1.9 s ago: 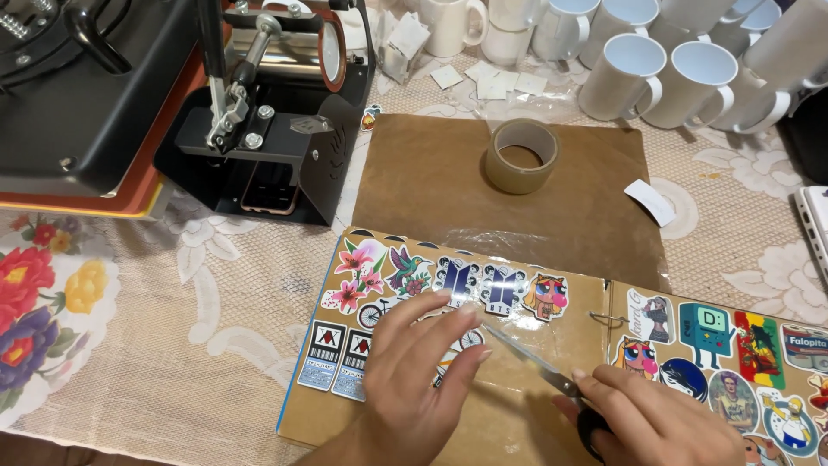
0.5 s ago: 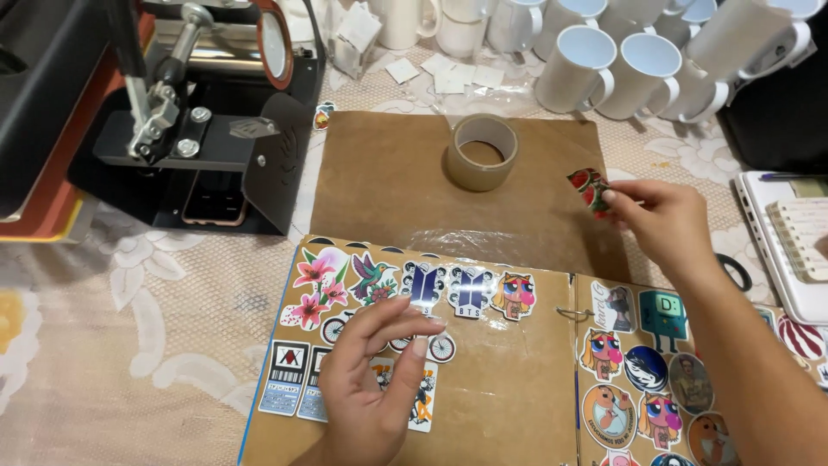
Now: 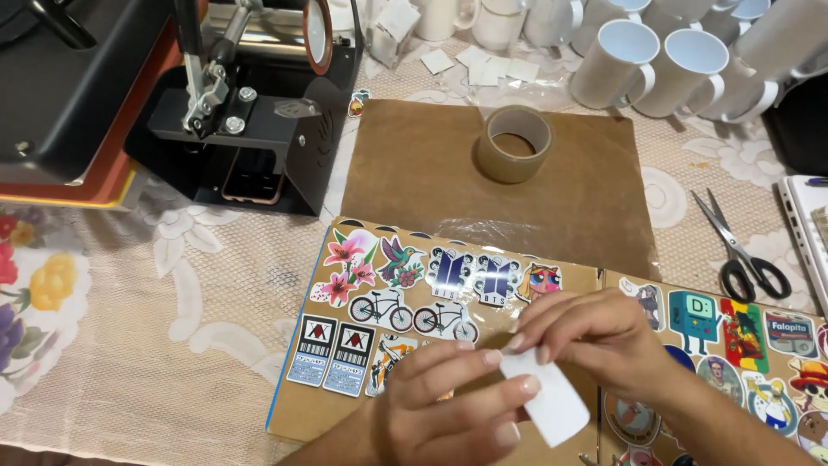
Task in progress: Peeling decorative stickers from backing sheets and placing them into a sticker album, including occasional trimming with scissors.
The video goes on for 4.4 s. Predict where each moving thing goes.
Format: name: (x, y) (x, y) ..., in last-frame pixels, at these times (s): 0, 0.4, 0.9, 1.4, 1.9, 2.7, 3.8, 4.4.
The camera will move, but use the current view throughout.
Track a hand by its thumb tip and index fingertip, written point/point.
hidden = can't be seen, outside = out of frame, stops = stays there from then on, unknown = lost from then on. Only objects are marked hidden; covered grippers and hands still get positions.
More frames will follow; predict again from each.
red and green rectangular sticker: (546, 395) (529, 412) (533, 403) (546, 391) (595, 344) (525, 332) (531, 323) (551, 331)
left hand: (513, 420)/(512, 424) (496, 455)/(517, 405) (493, 442)/(524, 419) (496, 431)/(529, 415) (516, 427)/(391, 342) (489, 393)/(487, 314) (499, 424)/(503, 329) (489, 386)/(508, 312)
right hand: (550, 352)/(544, 365) (543, 370)/(532, 384) (540, 375)/(523, 393) (546, 368)/(526, 391) (598, 307)/(586, 315) (534, 327)/(540, 297) (522, 326)/(537, 313) (634, 378)/(645, 330)

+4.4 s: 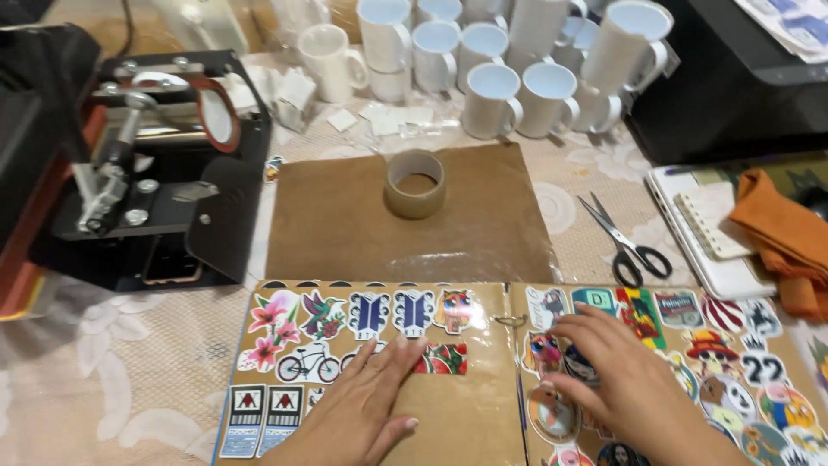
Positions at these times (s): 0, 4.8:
ring-bound sticker album: (517, 382) (491, 350)
red and green rectangular sticker: (439, 359) (454, 260)
left hand: (416, 419)/(422, 343) outside
right hand: (547, 382)/(550, 333) (721, 386)/(663, 336)

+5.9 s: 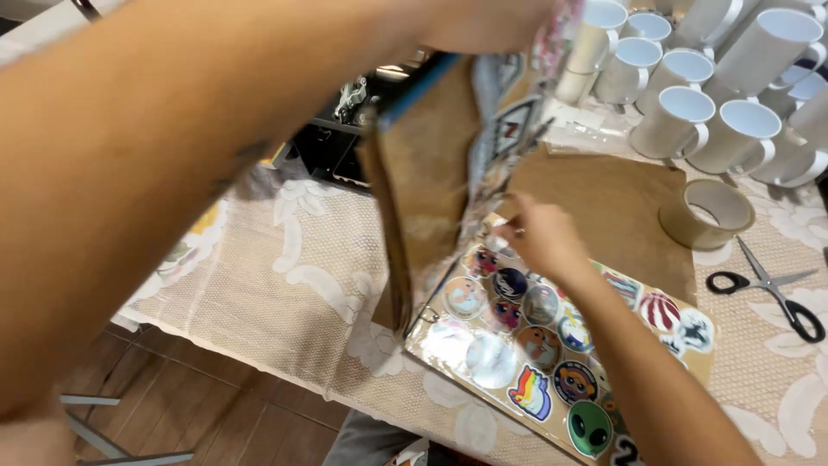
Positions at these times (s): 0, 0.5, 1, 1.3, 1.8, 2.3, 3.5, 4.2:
ring-bound sticker album: (459, 265) (620, 281) (623, 336) (608, 333) (574, 337) hidden (432, 312) (456, 305)
right hand: (497, 225)/(500, 206) outside/(811, 242) (826, 404)/(789, 400) (744, 400)/(714, 388) (724, 359)/(723, 360) unknown

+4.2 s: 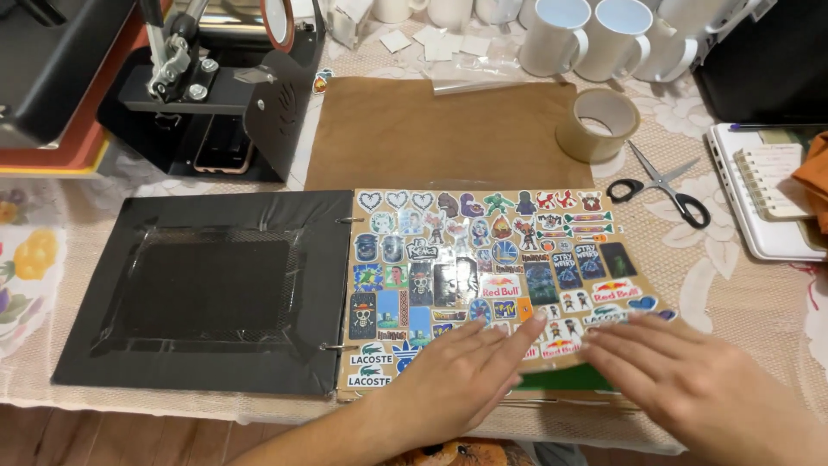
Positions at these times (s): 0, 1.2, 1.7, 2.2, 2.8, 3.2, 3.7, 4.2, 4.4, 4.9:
ring-bound sticker album: (349, 291) (379, 299) (353, 301) (362, 302) (365, 293) (392, 294) (387, 306) stops
left hand: (516, 381)/(532, 319) (311, 325)/(210, 273) (140, 366)/(51, 374) (114, 381)/outside (344, 344)/(392, 309) (366, 353)/(405, 343) (327, 321)/(366, 281) (348, 331)/(381, 289) (352, 335)/(385, 292) (347, 302)/(353, 239)
right hand: (625, 391)/(584, 350) (589, 309)/(609, 231) (388, 259)/(380, 227) (348, 220)/(358, 219) (433, 186)/(467, 210) (432, 179)/(475, 206) (392, 278)/(392, 266) (384, 305)/(385, 296) (386, 310)/(376, 298) (383, 316)/(386, 303)

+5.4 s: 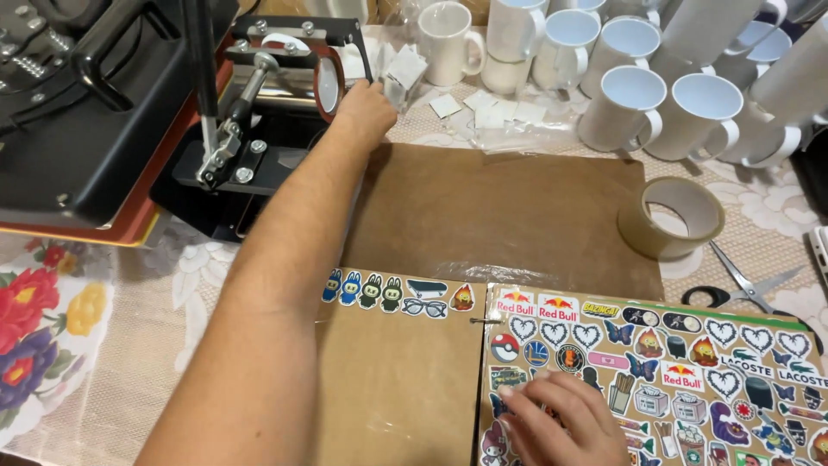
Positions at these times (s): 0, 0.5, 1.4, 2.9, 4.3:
campfire sticker: hidden hidden (549, 260) (504, 363) (491, 413)
dark cartoon character sticker: hidden hidden (534, 268) (497, 358) (483, 429)
left hand: (380, 129)/(384, 123) (371, 136)/(378, 128) (543, 251)/(535, 249) (500, 378)/(494, 346) (463, 449)/(465, 446)
right hand: (505, 410)/(508, 389) (507, 402)/(503, 381) (525, 381)/(527, 350) (529, 366)/(538, 315) (525, 430)/(501, 424)

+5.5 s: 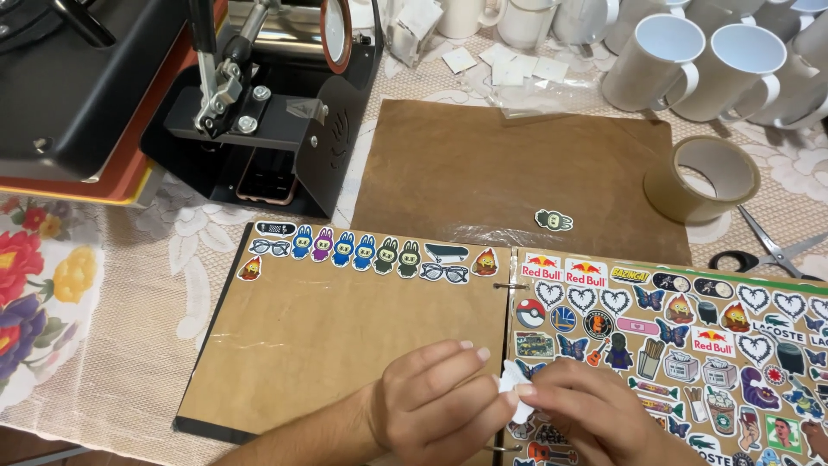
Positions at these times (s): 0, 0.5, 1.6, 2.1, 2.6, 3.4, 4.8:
dark cartoon character sticker: (515, 392) (513, 389) (263, 272) (277, 271) (276, 271) (277, 273) (264, 287)
left hand: (497, 406)/(504, 397) (493, 399)/(504, 388) (274, 262)/(272, 251) (288, 265)/(281, 255) (284, 265)/(280, 254) (280, 264)/(267, 241) (281, 150)/(292, 171)
right hand: (551, 410)/(522, 388) (546, 411)/(521, 386) (560, 375)/(527, 346) (560, 366)/(531, 341) (563, 374)/(529, 346) (554, 364)/(527, 347) (588, 214)/(575, 199)

